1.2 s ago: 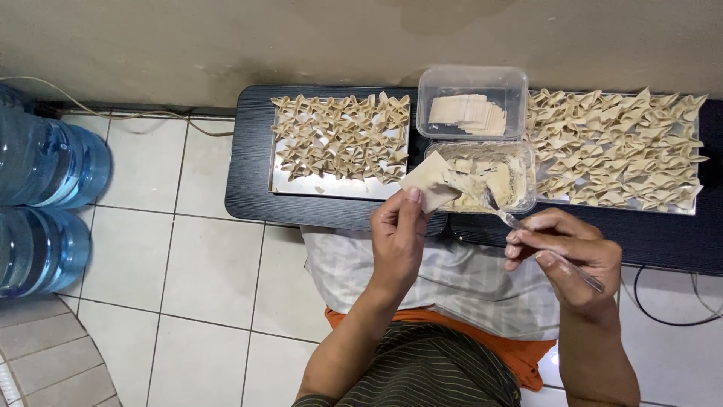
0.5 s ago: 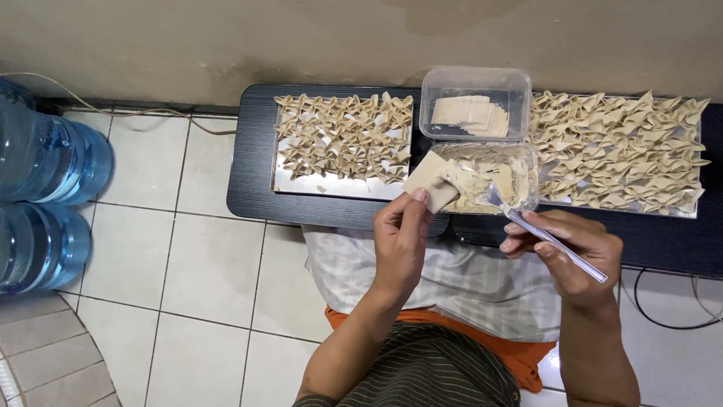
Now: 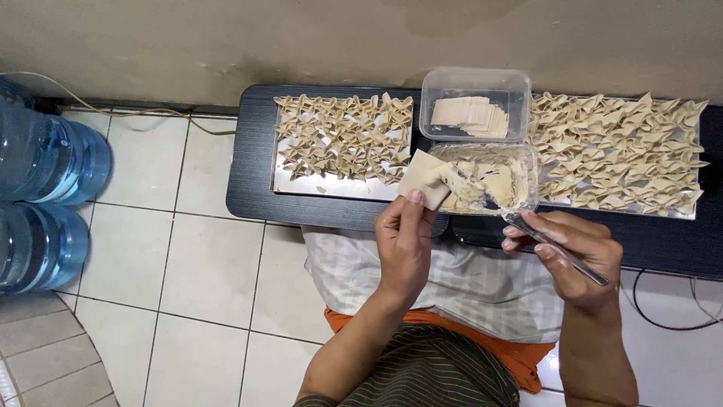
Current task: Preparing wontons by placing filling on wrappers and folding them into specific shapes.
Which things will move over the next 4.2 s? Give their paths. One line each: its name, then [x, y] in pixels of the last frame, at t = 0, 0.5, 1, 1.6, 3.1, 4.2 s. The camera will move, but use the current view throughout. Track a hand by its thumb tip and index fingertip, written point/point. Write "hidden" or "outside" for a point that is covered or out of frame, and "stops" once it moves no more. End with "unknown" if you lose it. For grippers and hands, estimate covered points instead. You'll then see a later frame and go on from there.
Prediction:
square wonton wrapper: [426, 180] [420, 186] [434, 181] [424, 182] [430, 189] [439, 189]
metal fork: [542, 239] [548, 243] [548, 245] [547, 240] [561, 236] [565, 239]
left hand: [415, 196]/[436, 207] [404, 196]/[427, 183] [419, 195]/[436, 198] [410, 195]/[431, 201] [414, 200]/[428, 215] [419, 197]/[434, 217]
right hand: [536, 247]/[528, 216] [540, 248]/[529, 234] [542, 255]/[539, 235] [545, 253]/[539, 240] [565, 242]/[556, 234] [567, 251]/[551, 233]

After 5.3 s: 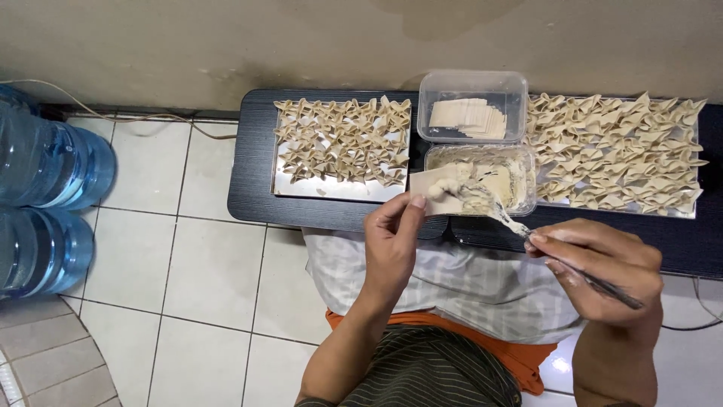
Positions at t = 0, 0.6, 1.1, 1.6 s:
square wonton wrapper: [437, 190] [428, 192] stops
metal fork: [559, 253] [543, 256] [537, 240] [554, 239]
left hand: [420, 203]/[435, 200] [412, 198]/[422, 221] [402, 196]/[424, 208] [409, 200]/[433, 196]
right hand: [545, 261]/[540, 244] [530, 272]/[526, 250] [547, 258]/[539, 235] [559, 250]/[550, 240]

